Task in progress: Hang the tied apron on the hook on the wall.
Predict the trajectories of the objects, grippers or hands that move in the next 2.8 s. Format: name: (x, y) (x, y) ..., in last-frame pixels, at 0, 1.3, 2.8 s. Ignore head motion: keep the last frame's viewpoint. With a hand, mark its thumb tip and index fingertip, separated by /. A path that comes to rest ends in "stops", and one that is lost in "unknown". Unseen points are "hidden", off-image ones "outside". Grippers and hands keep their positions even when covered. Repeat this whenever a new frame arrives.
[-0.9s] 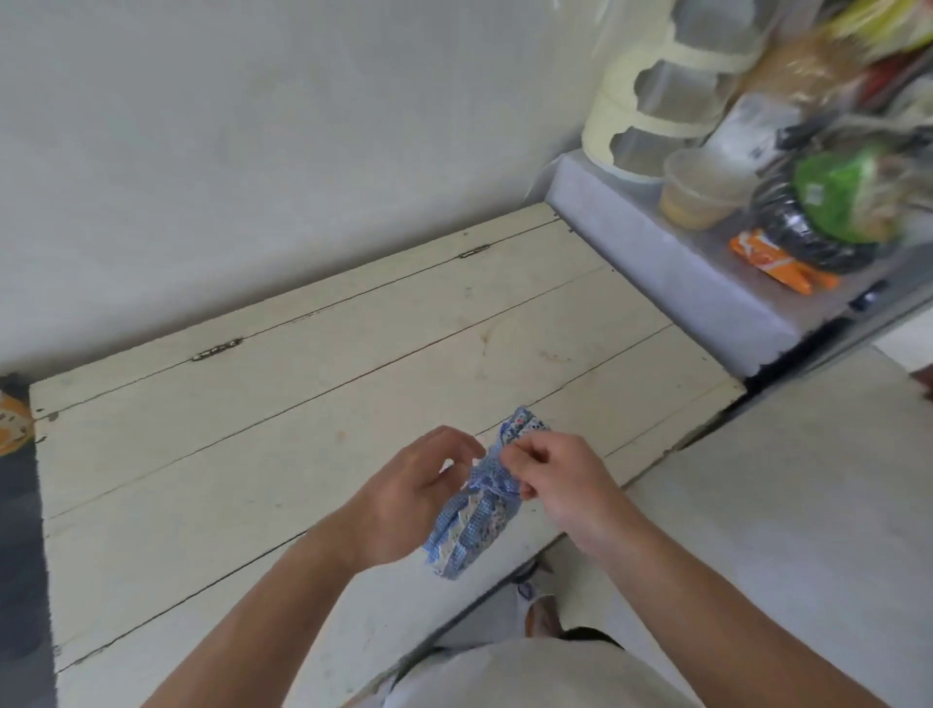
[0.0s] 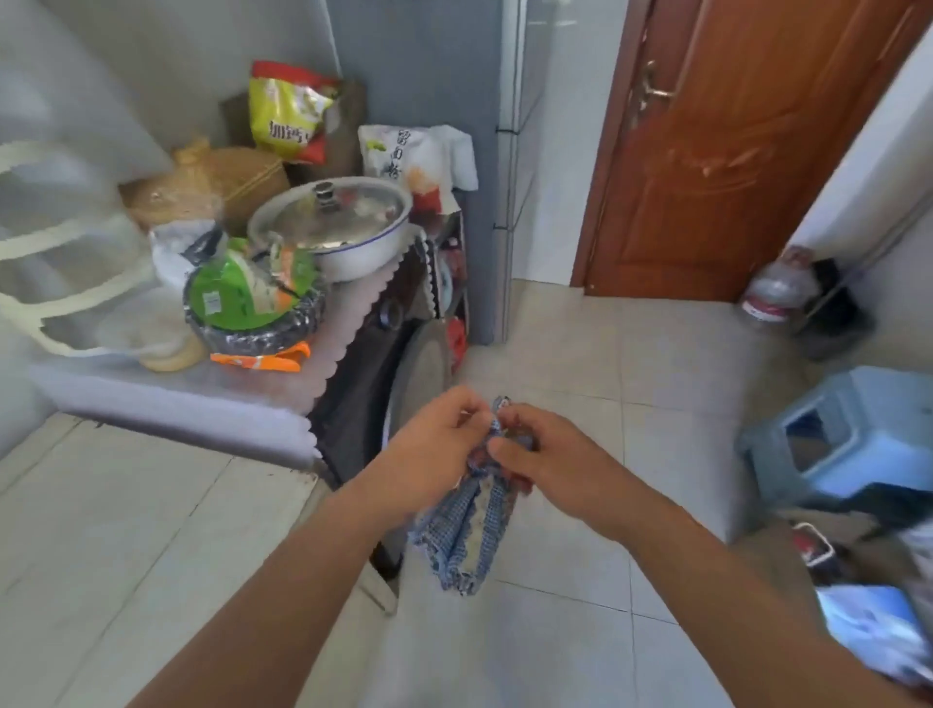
rolled blue floral apron: (469, 511) outside outside
left hand: (485, 412)/(487, 430) outside outside
right hand: (490, 436)/(484, 442) outside outside

